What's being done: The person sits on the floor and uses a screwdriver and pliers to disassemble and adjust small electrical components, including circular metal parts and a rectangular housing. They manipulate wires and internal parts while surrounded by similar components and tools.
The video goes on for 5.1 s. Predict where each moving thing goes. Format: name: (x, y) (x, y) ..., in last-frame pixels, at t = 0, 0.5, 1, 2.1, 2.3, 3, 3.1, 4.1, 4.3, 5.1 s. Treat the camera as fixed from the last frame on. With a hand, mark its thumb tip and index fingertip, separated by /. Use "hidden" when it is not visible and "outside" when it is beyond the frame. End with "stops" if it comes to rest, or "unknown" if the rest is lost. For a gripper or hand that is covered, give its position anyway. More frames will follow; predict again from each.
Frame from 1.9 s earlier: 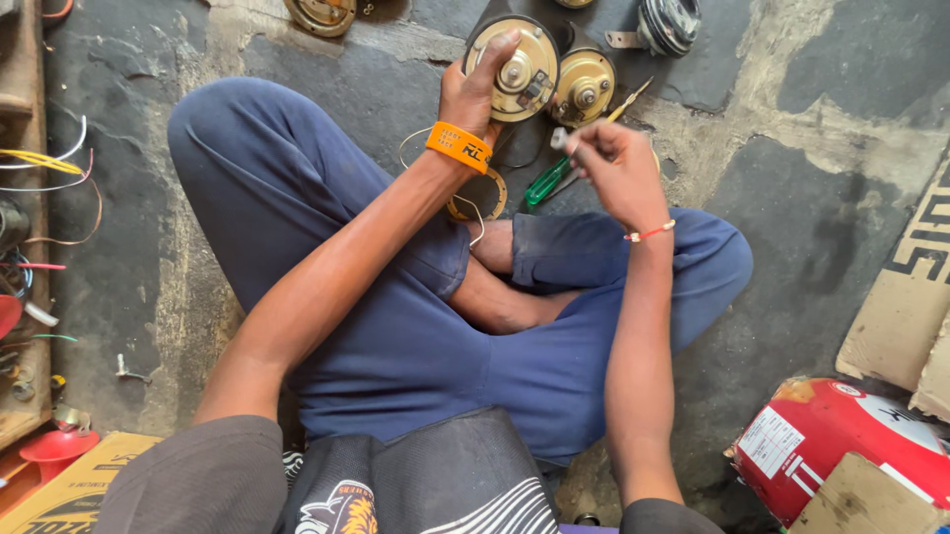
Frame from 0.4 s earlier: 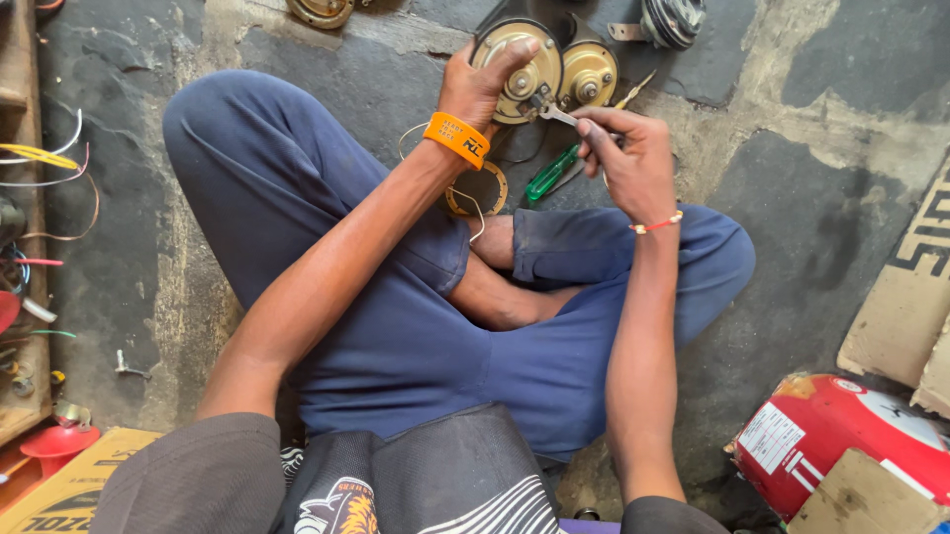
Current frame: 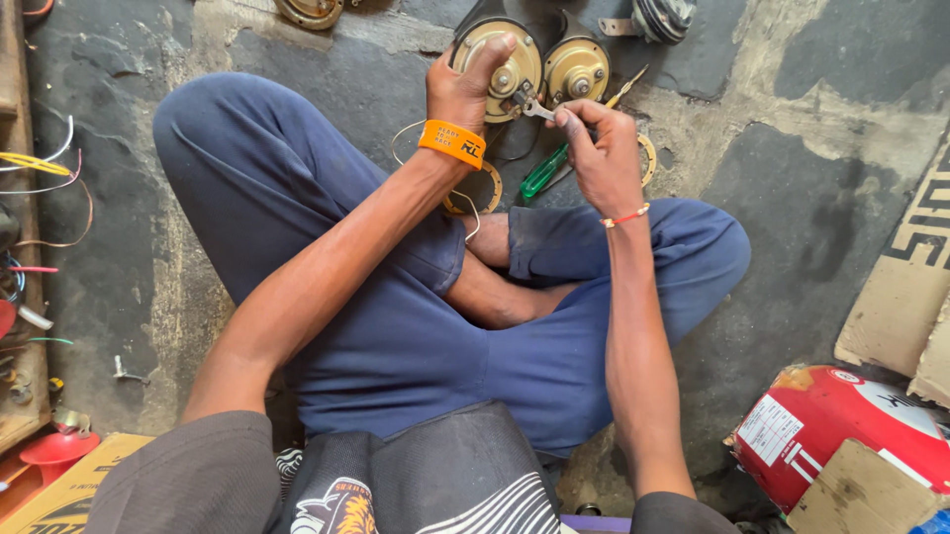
black and brass snail horn with green marking: (497, 65) (476, 34) (582, 110) (619, 95) (577, 102) (496, 75) (496, 57) outside outside (402, 78)
small silver wrench: (551, 116) (554, 116) hidden (513, 145) stops
thin black wire: (520, 153) (520, 153) hidden hidden hidden hidden hidden hidden hidden (536, 87)
left hand: (506, 41)/(505, 44) (480, 14)/(469, 2) (574, 106)/(572, 67) (574, 211)/(579, 167) (580, 185)/(548, 49) (447, 8)/(557, 69) outside/(542, 48) outside outside (402, 63)/(405, 58)
right hand: (561, 114)/(552, 130) (561, 121)/(554, 134) (646, 89)/(590, 84) (667, 78)/(612, 78) (614, 96)/(585, 80) (684, 242)/(729, 221) (689, 243)/(728, 217) (512, 199)/(494, 179) (517, 185)/(511, 160) (527, 128)/(524, 109)

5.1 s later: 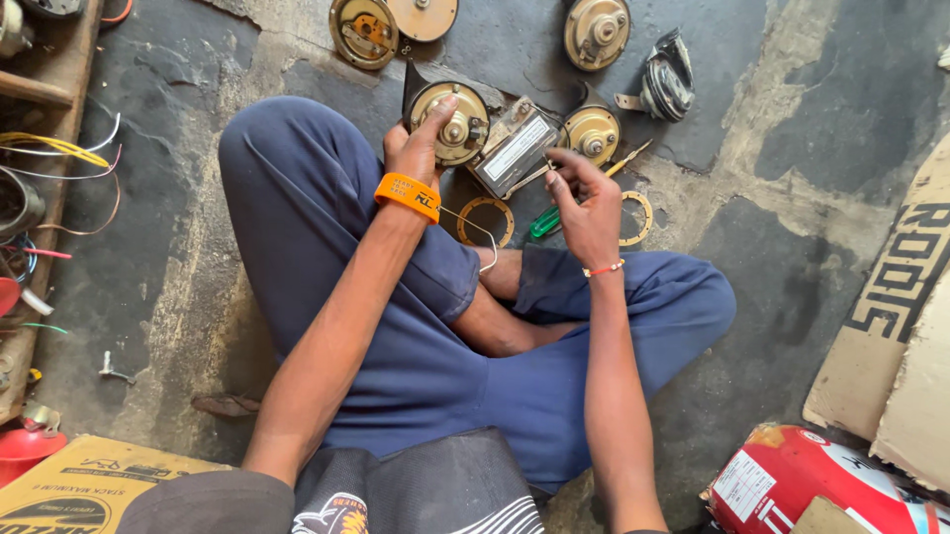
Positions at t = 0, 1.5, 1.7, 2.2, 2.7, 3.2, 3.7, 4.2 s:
left hand: (449, 105)/(449, 101) (467, 124)/(447, 103) stops
right hand: (551, 176)/(550, 159) (527, 153)/(529, 148) (535, 145)/(536, 141) (533, 150)/(534, 145) (529, 154)/(530, 148) stops

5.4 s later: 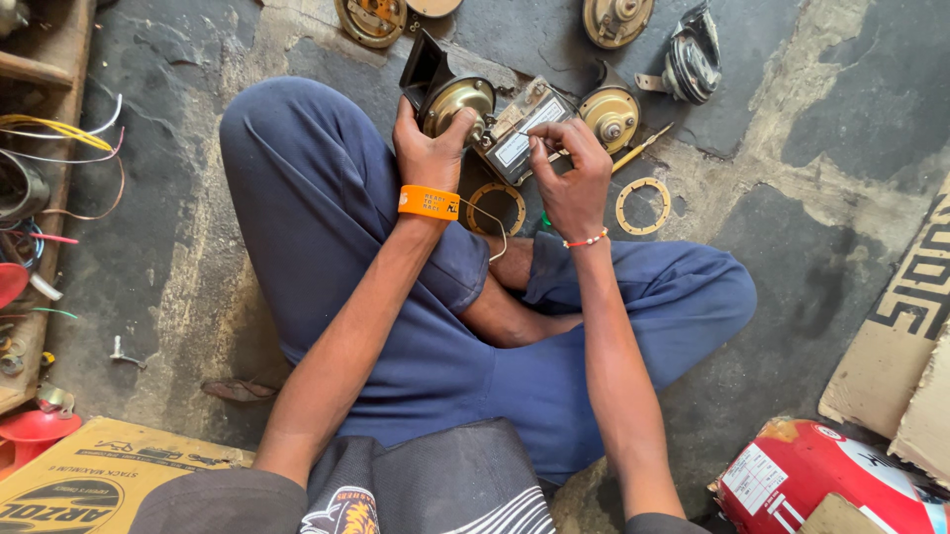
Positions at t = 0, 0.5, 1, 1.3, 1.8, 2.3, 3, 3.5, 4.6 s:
black and brass snail horn with green marking: (451, 96) (452, 95) (451, 98) (450, 90) (454, 88) (473, 89) (528, 130) (530, 128) (541, 131)
green-handled screwdriver with yellow shaft: (616, 165) (616, 165) (616, 165) (616, 165) (595, 178) (641, 200) (584, 250) (580, 246) (594, 247)
thin black wire: hidden hidden hidden (590, 120) (540, 196) (540, 196) (540, 196) (540, 196) hidden
left hand: (473, 108)/(449, 86) (471, 108)/(448, 88) (472, 105)/(450, 88) (488, 108)/(451, 89) (494, 108)/(454, 81) (482, 80)/(483, 69) (545, 102)/(549, 117) (542, 99)/(548, 123) (552, 134)/(559, 115)
right hand: (534, 142)/(535, 135) (533, 142)/(534, 136) (532, 140)/(532, 135) (635, 147)/(635, 143) (578, 183)/(599, 191) (655, 204)/(640, 192) (629, 286)/(636, 256) (621, 281)/(628, 254) (636, 289)/(628, 253)

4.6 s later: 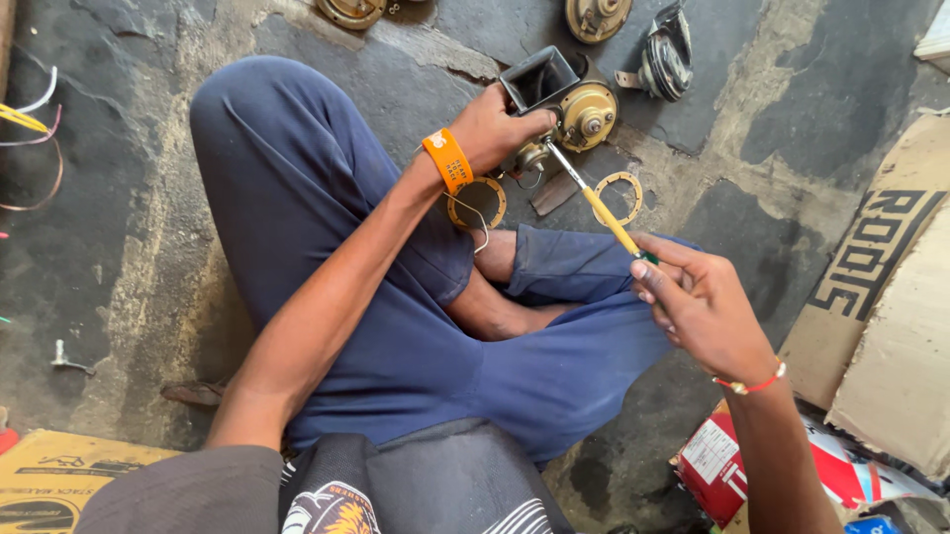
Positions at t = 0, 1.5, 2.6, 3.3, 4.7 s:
black and brass snail horn with green marking: (537, 114) (531, 114) (430, 74) (430, 69) (439, 68)
green-handled screwdriver with yellow shaft: (610, 223) (612, 225) (629, 155) stops
left hand: (550, 117)/(553, 99) (551, 123)/(558, 97) (443, 60)/(443, 69) (451, 64)/(448, 75) (462, 70)/(457, 77)
right hand: (635, 267)/(623, 234) (648, 272)/(629, 265) (548, 175)/(559, 163) (518, 140)/(521, 131) (509, 129)/(515, 128)

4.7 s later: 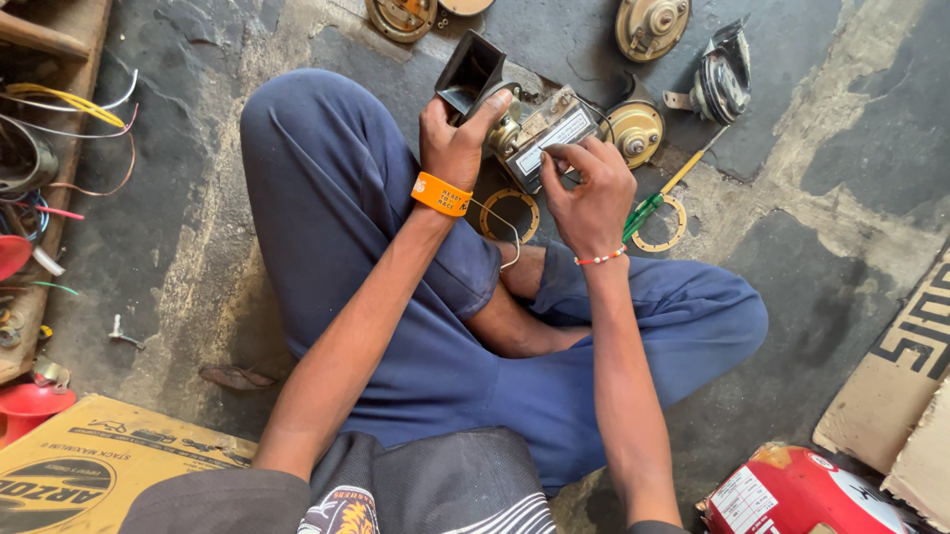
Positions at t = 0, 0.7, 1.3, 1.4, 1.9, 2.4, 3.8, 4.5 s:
black and brass snail horn with green marking: (481, 92) (488, 94) (493, 94) (494, 93) (494, 95) (496, 93) (492, 91) (539, 126)
left hand: (503, 95)/(499, 100) (512, 99)/(502, 104) (517, 101)/(502, 106) (518, 100)/(502, 104) (518, 101)/(505, 102) (520, 101)/(505, 103) (519, 98)/(505, 97) (543, 104)/(548, 116)
right hand: (546, 156)/(552, 155) (550, 158)/(556, 156) (551, 158)/(557, 158) (549, 158)/(555, 157) (552, 160)/(559, 159) (549, 159)/(554, 159) (548, 159)/(555, 158) (630, 202)/(662, 195)

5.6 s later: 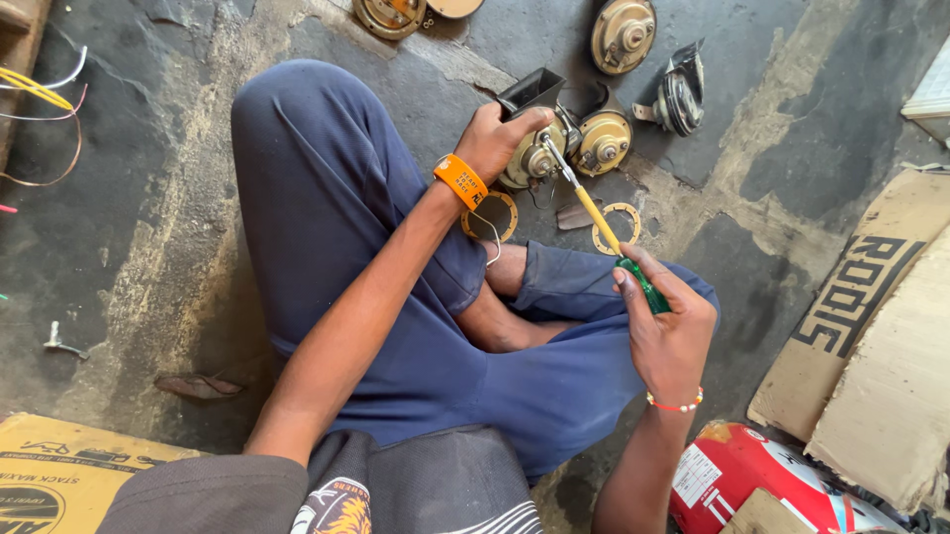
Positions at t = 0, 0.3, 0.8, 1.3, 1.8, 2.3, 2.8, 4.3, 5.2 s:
black and brass snail horn with green marking: (531, 131) (535, 133) (548, 127) (553, 128) (491, 79) (472, 94) (476, 86) (487, 90) (490, 91)
green-handled screwdriver with yellow shaft: (603, 225) (608, 229) (618, 223) (616, 231) (646, 200) (588, 206) (586, 206) hidden hidden
left hand: (544, 113)/(542, 134) (549, 118)/(540, 134) (561, 126)/(540, 125) (572, 134)/(548, 124) (516, 81)/(504, 82) (490, 81)/(485, 87) (501, 85)/(490, 80) (514, 98)/(498, 93) (518, 100)/(498, 89)
right hand: (623, 278)/(631, 246) (628, 279)/(635, 247) (648, 290)/(630, 243) (642, 289)/(635, 246) (649, 247)/(650, 233) (582, 190)/(603, 172) (552, 183)/(557, 175) (544, 152)/(545, 146) (542, 152)/(543, 146)

